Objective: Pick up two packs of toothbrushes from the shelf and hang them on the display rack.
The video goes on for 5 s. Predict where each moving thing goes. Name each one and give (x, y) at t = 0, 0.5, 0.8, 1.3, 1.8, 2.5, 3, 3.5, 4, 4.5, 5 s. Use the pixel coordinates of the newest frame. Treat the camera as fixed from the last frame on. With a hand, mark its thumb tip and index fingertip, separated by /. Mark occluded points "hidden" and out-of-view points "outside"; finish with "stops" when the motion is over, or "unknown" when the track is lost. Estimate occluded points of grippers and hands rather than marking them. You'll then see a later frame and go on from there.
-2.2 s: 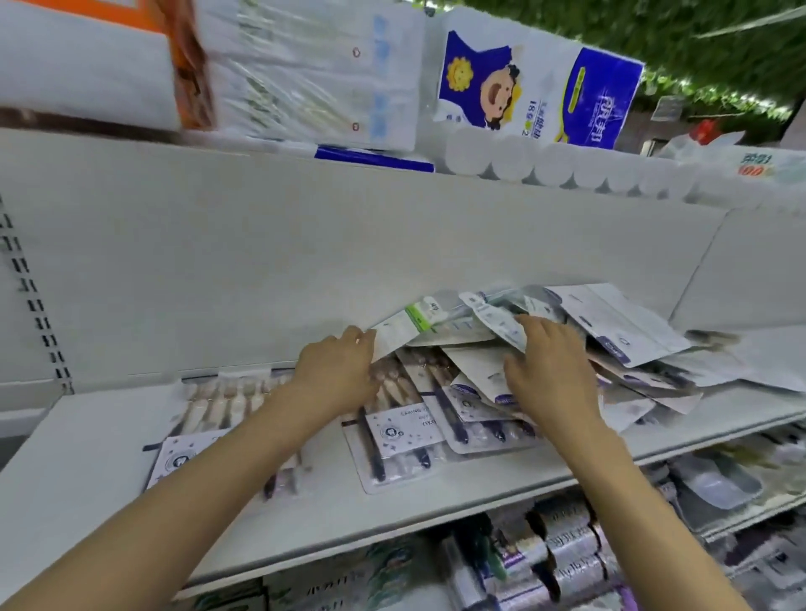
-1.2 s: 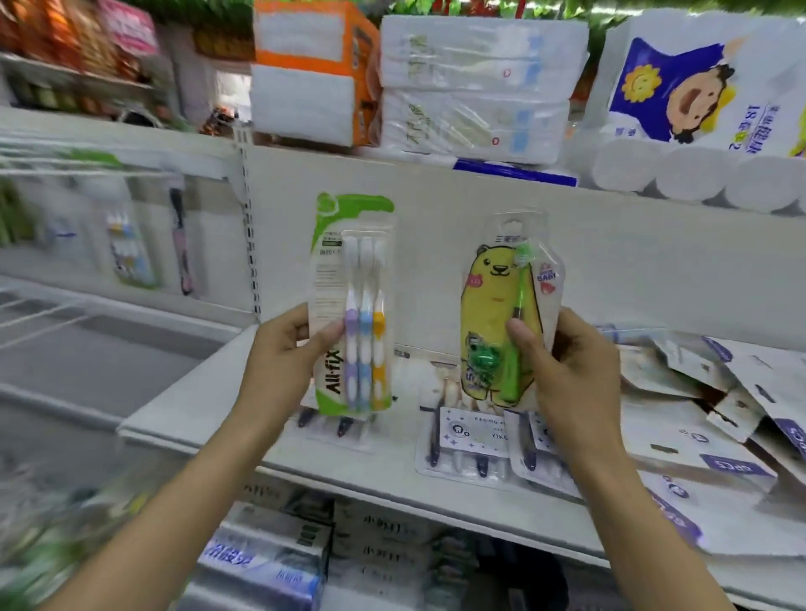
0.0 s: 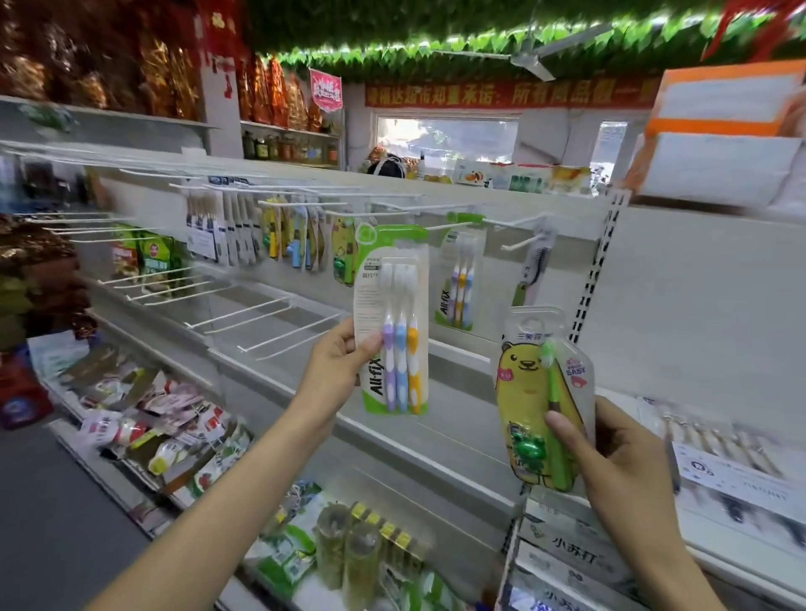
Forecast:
green All-fix three-toothbrush pack: (392, 320) (395, 296) (418, 286) (450, 276) stops
bear pack with green toothbrush: (543, 401) (506, 393) (502, 372) (500, 361) (446, 361) (366, 332) (292, 321) (249, 270) (260, 252) (269, 247) (292, 251)
left hand: (380, 336)/(388, 319) (383, 305)/(390, 292) (406, 296)/(413, 284) (443, 282)/(448, 276) (444, 287)/(451, 289) (349, 370)/(370, 361) (278, 370)/(290, 346) (240, 314)/(249, 295) (252, 295)/(261, 277) (263, 290)/(267, 272) (280, 287)/(290, 271)
right hand: (552, 418)/(548, 408) (514, 408)/(510, 395) (510, 385)/(506, 377) (509, 375)/(507, 363) (456, 380)/(456, 367) (365, 342)/(384, 327) (295, 323)/(297, 310) (247, 265)/(255, 260) (266, 249)/(265, 241) (270, 245)/(273, 239) (295, 245)/(297, 241)

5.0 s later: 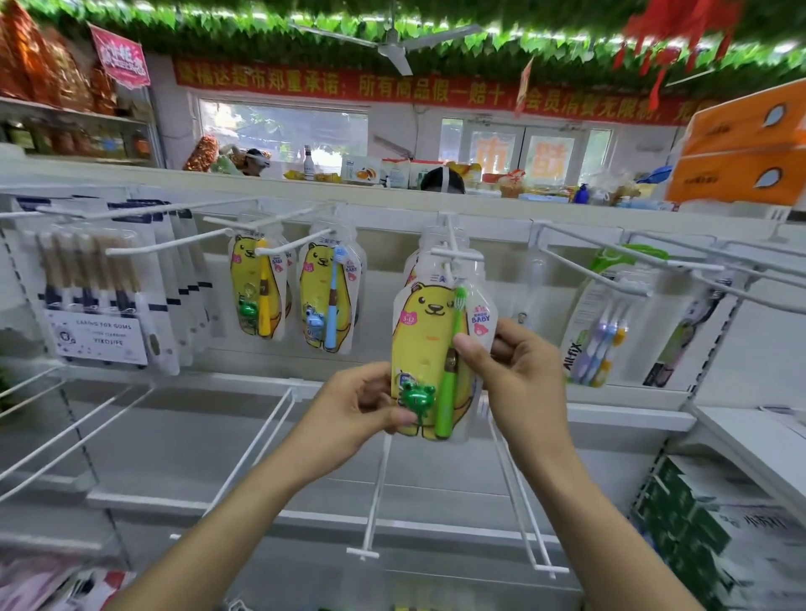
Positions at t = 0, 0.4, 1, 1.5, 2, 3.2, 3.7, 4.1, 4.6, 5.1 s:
bear pack with green toothbrush: (442, 348) (442, 312) (435, 300) (425, 309) stops
left hand: (414, 414)/(424, 380) (423, 365)/(428, 343) (409, 364)/(411, 377) (482, 451)/(493, 406) outside outside outside outside outside outside
right hand: (456, 339)/(455, 330) (455, 303)/(450, 296) (450, 316)/(453, 327) (532, 468)/(538, 432) outside outside outside outside outside outside

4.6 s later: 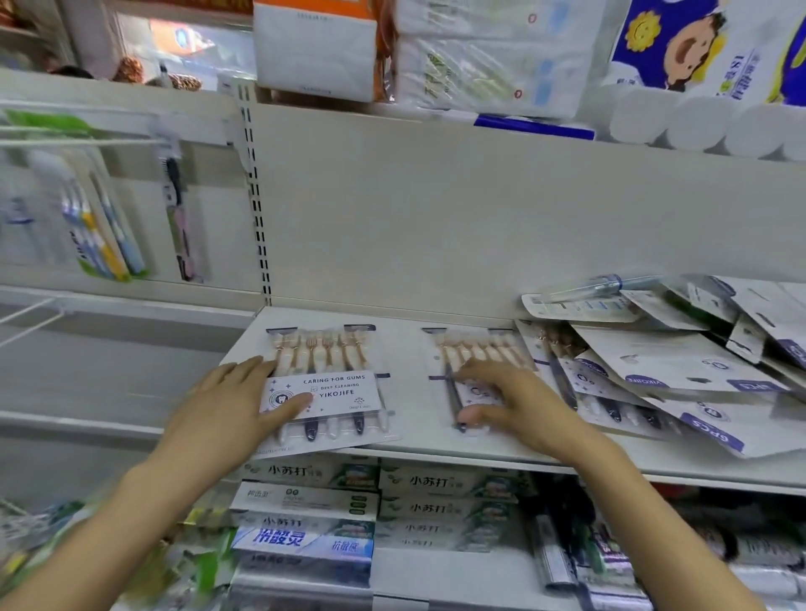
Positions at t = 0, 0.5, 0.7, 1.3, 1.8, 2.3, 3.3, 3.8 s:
white Yikojife six-toothbrush pack: (322, 384) (287, 395) (282, 396) (238, 442) (43, 456) outside outside outside
white Yikojife six-toothbrush pack: (485, 375) (423, 392) (421, 399) (415, 403) (257, 385) outside outside outside
left hand: (305, 396)/(274, 355) (251, 402)/(187, 363) (246, 407)/(185, 385) (184, 494)/(170, 456) outside outside outside outside
right hand: (452, 419)/(449, 376) (420, 377)/(458, 355) (412, 385)/(442, 356) (419, 396)/(440, 329) (277, 399)/(294, 344) outside outside outside

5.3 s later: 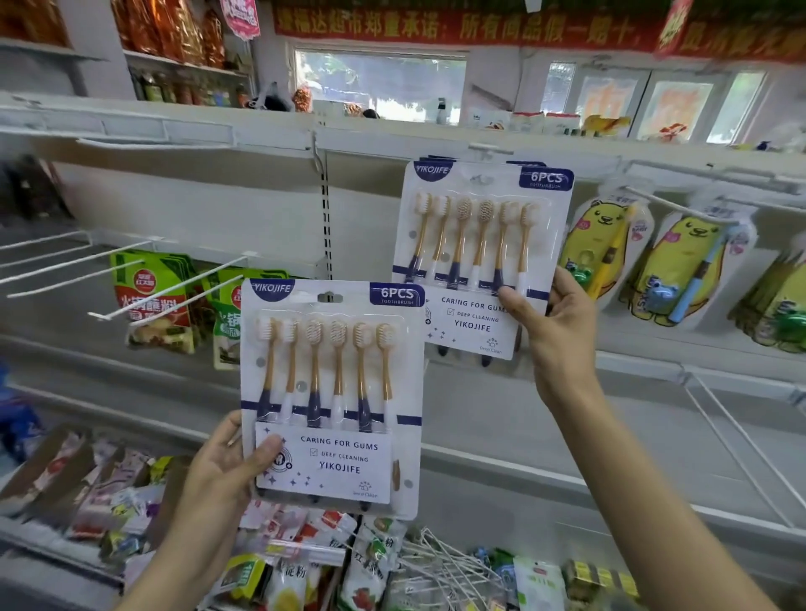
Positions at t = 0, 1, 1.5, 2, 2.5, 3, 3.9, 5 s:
white Yikojife six-toothbrush pack: (331, 397) (402, 458) (478, 454) (501, 419) (500, 310) (493, 269) (483, 247) (508, 266)
white Yikojife six-toothbrush pack: (476, 261) (477, 245) (497, 243) (497, 243) (497, 243) (497, 243) hidden hidden
left hand: (283, 449)/(281, 415) (338, 527)/(316, 458) (395, 501)/(370, 445) (406, 461)/(397, 434) (398, 385)/(394, 347) (406, 339)/(394, 305) (424, 302)/(414, 286) (712, 584)/(725, 504)
right hand: (502, 290)/(516, 267) (495, 283)/(524, 271) (533, 358)/(505, 371) (527, 381)/(534, 344) (535, 277)/(546, 242) (533, 238)/(545, 205) (517, 218)/(530, 215) outside

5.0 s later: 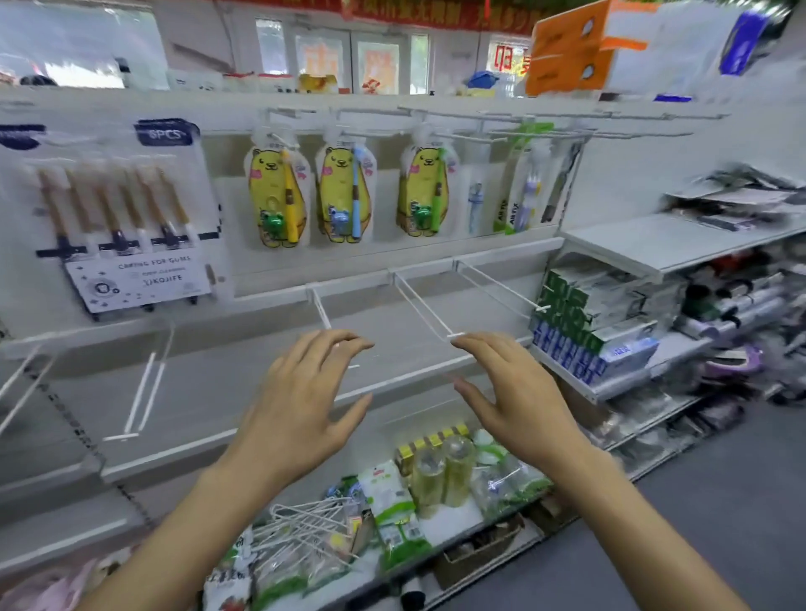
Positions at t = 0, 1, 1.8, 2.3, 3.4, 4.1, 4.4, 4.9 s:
white Yikojife six-toothbrush pack: hidden (744, 201) (744, 201) (744, 201) (744, 201) (729, 206) (733, 200) (734, 175)
bear pack with blue toothbrush: hidden hidden hidden hidden (767, 171) (740, 178) (727, 176) outside
left hand: (367, 397)/(365, 345) outside outside outside (766, 206)/(766, 193) (724, 209)/(734, 195) (734, 201)/(747, 189) (737, 172)/(757, 167)
right hand: (457, 383)/(454, 342) outside outside outside outside/(798, 186) (753, 182)/(738, 174) (745, 175)/(737, 179) outside

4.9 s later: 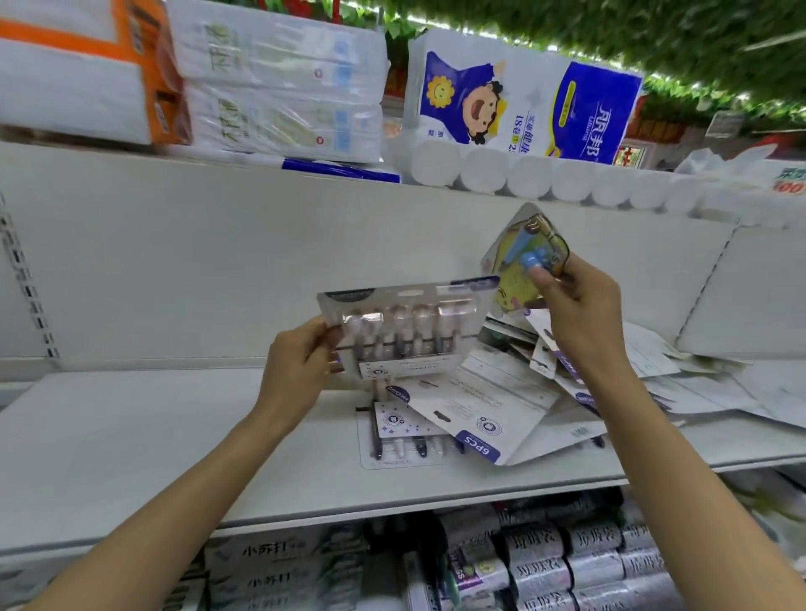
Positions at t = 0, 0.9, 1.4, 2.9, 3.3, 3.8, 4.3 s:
white Yikojife six-toothbrush pack: (405, 328) (391, 399) (218, 494) hidden hidden hidden hidden
bear pack with blue toothbrush: (523, 258) (520, 318) (309, 442) hidden hidden outside outside
left hand: (337, 326)/(360, 325) (328, 387)/(345, 385) (123, 484)/(149, 469) unknown
right hand: (535, 266)/(525, 266) (565, 319)/(551, 333) (360, 484)/(362, 429) unknown

